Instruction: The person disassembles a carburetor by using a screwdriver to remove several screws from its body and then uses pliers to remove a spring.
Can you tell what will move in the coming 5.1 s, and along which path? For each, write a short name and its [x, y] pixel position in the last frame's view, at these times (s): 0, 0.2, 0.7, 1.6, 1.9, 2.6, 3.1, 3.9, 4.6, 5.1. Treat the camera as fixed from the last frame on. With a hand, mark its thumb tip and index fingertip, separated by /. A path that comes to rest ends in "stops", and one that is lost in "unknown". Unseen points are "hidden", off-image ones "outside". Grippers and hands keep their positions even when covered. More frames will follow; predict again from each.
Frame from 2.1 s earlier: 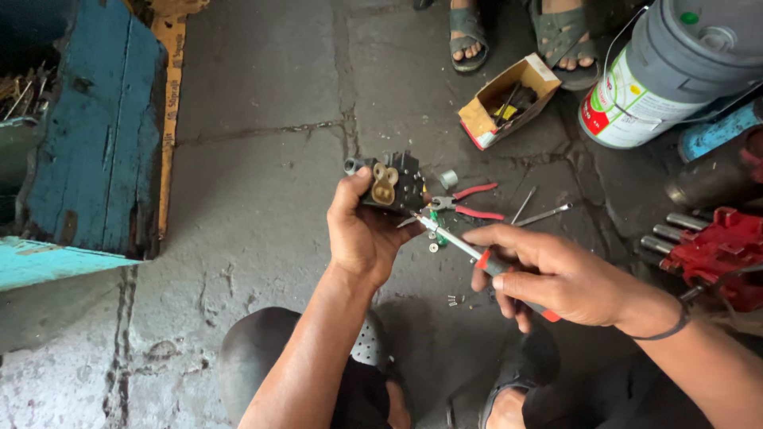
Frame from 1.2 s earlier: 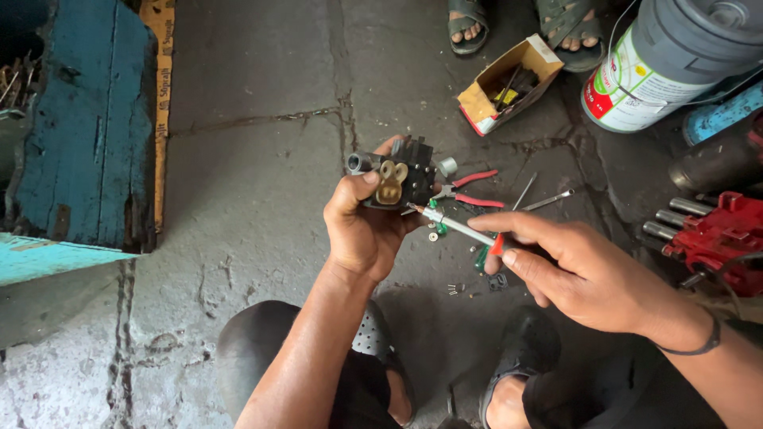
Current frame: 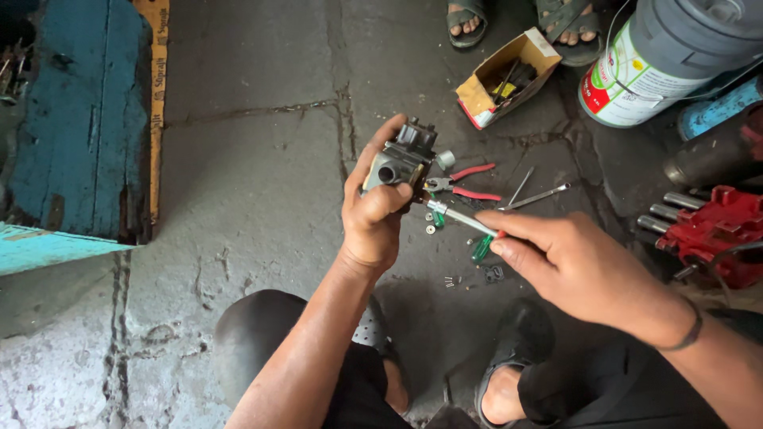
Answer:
black and grey carburetor: [401, 166] [401, 167] [392, 162] [388, 161] [391, 160] [382, 162] stops
red and grey screwdriver: [501, 236] [496, 230] [500, 226] [497, 227] [497, 225] [492, 206] [493, 197] [490, 196] [493, 191] [488, 207]
left hand: [396, 193]/[402, 120] [396, 186]/[399, 125] [377, 179]/[390, 120] [375, 179]/[386, 120] [380, 177]/[386, 120] [361, 170]/[378, 124] [366, 169]/[376, 125] [361, 167]/[368, 122] stops
right hand: [498, 248]/[476, 223] [495, 247]/[474, 211] [534, 218]/[491, 218] [528, 214]/[489, 219] [508, 241]/[499, 222] [543, 203]/[527, 204] [529, 218]/[524, 197] [520, 219]/[519, 196] [537, 211]/[536, 189] [531, 200]/[515, 208]

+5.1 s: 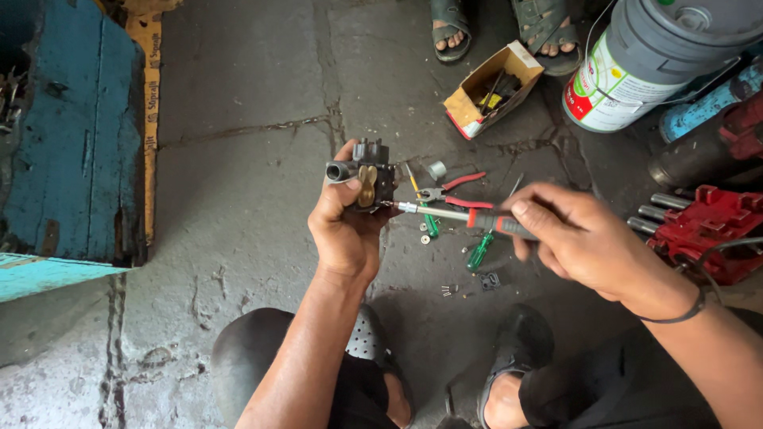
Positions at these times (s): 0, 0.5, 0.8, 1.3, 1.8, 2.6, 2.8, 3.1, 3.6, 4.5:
black and grey carburetor: [367, 178] [367, 179] [367, 178] [368, 180] [369, 180] [370, 181] [371, 183] [370, 182] [370, 183] [382, 186]
red and grey screwdriver: [476, 218] [477, 209] [476, 204] [477, 217] [479, 203] [481, 210] [481, 196] [481, 208] [482, 204] [505, 220]
left hand: [350, 185]/[356, 141] [351, 186]/[356, 143] [353, 187]/[354, 143] [354, 188]/[356, 144] [352, 187]/[358, 143] [357, 187]/[360, 148] [356, 186]/[362, 147] [354, 186]/[360, 147] [356, 187]/[362, 148] [363, 187]/[377, 152]
right hand: [515, 209]/[501, 218] [529, 196]/[510, 194] [521, 210]/[516, 192] [531, 195]/[512, 215] [529, 201]/[519, 189] [534, 201]/[526, 200] [533, 210]/[531, 188] [533, 198]/[522, 200] [519, 199]/[512, 194] [484, 246]/[496, 253]

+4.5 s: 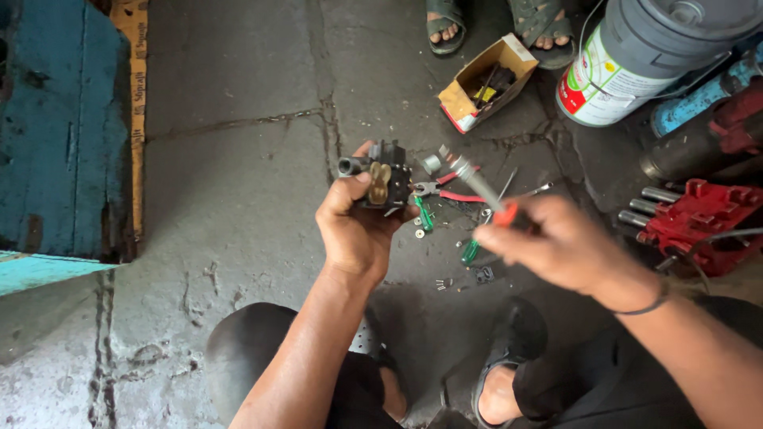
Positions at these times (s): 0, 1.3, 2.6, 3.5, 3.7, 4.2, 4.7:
black and grey carburetor: [379, 178] [437, 202] [436, 204] [432, 206] [433, 205] [429, 205] [375, 189]
red and grey screwdriver: [503, 212] [475, 241] [469, 262] [468, 267] [472, 255] [470, 267] [493, 236]
left hand: [360, 178]/[373, 143] [425, 200]/[442, 171] [420, 196]/[441, 176] [416, 198]/[435, 183] [419, 194]/[435, 193] [413, 194]/[437, 193] [351, 173]/[373, 175]
right hand: [482, 238]/[494, 245] [466, 242]/[471, 224] [455, 253]/[449, 243] [453, 243]/[448, 244] [454, 240]/[454, 234] [452, 249]/[447, 247] [471, 247]/[480, 240]

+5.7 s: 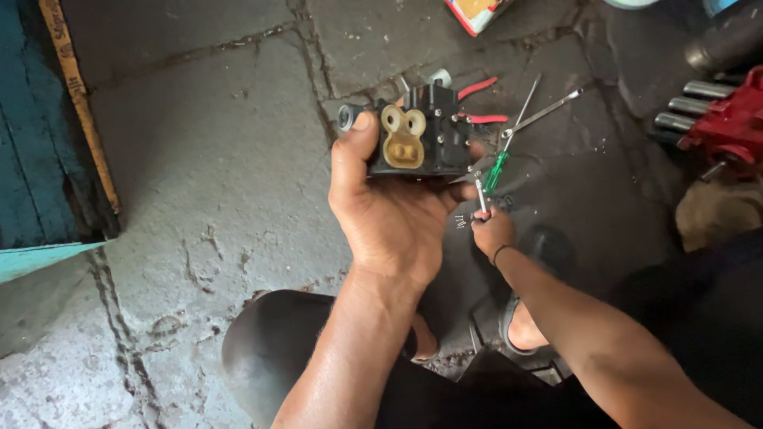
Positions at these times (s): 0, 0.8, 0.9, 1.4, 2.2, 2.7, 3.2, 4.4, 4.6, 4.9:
black and grey carburetor: [408, 133] [387, 120] [397, 120] [439, 108] [443, 103] [448, 107] [445, 137] [434, 134] [434, 131] [415, 128]
red and grey screwdriver: [484, 212] [598, 133] [589, 161] [595, 163] [606, 162] [612, 174] [605, 189] [573, 181] [570, 177] [577, 161]
left hand: [361, 118]/[431, 106] [341, 110]/[390, 84] [364, 114]/[372, 67] [418, 114]/[413, 42] [427, 110]/[421, 44] [437, 118]/[424, 47] [453, 161]/[428, 67] [446, 207]/[423, 54] [450, 206]/[416, 44] [432, 180]/[402, 59]
right hand: [474, 217]/[482, 215] [605, 167]/[582, 109] [597, 191]/[570, 140] [615, 187]/[571, 145] [614, 187]/[590, 145] [648, 173]/[577, 170] [634, 193]/[562, 195] [581, 179]/[559, 218] [571, 187]/[558, 213] [558, 189]/[566, 153]

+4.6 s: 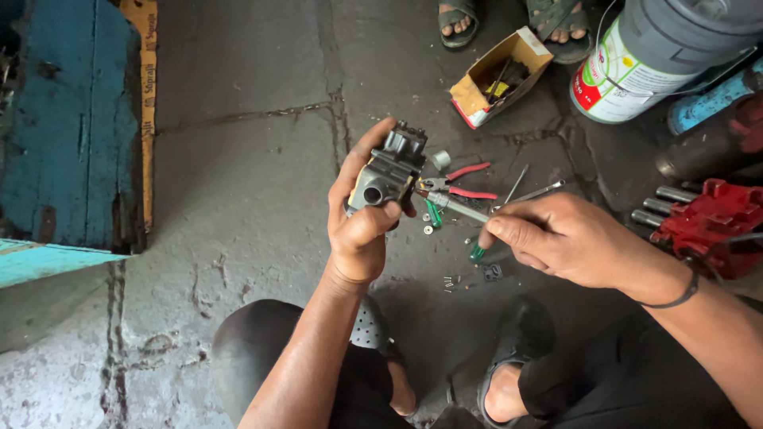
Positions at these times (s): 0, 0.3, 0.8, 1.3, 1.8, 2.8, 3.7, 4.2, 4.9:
black and grey carburetor: [390, 170] [383, 170] [376, 171] [373, 167] [369, 169] [375, 173] [375, 168] [373, 171] [381, 172]
red and grey screwdriver: [496, 223] [499, 211] [498, 219] [495, 220] [481, 213] [490, 203] [492, 184] [492, 184] [498, 182]
left hand: [390, 214]/[388, 120] [387, 202]/[382, 129] [365, 200]/[372, 126] [362, 205]/[371, 120] [368, 187]/[365, 127] [372, 186]/[372, 133] [371, 180]/[366, 132] [362, 179]/[365, 133] [369, 178]/[372, 135]
right hand: [493, 228]/[491, 251] [484, 228]/[494, 205] [535, 215]/[483, 208] [519, 211]/[478, 214] [490, 225]/[475, 199] [509, 231]/[498, 174] [525, 191]/[506, 185] [531, 186]/[508, 164] [535, 204]/[519, 173]

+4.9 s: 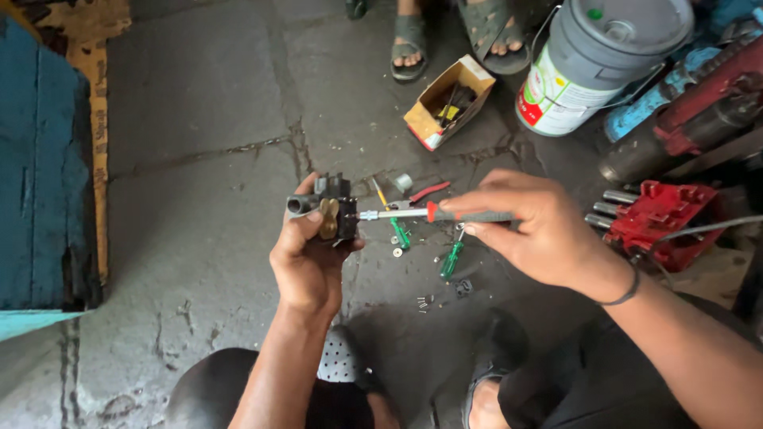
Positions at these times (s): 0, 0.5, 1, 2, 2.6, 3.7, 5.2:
red and grey screwdriver: [434, 212] [432, 218] [436, 215] [433, 213] [429, 210] [439, 231] [437, 203]
left hand: [313, 219]/[317, 175] [311, 220]/[313, 179] [313, 218]/[316, 179] [308, 219]/[308, 175] [301, 219]/[301, 173] [310, 222]/[313, 177] [309, 219]/[310, 176]
right hand: [470, 229]/[450, 202] [485, 198]/[455, 215] [474, 220]/[452, 194] [484, 184]/[452, 207] [470, 220]/[456, 184] [472, 206]/[461, 238] [479, 215]/[472, 196]

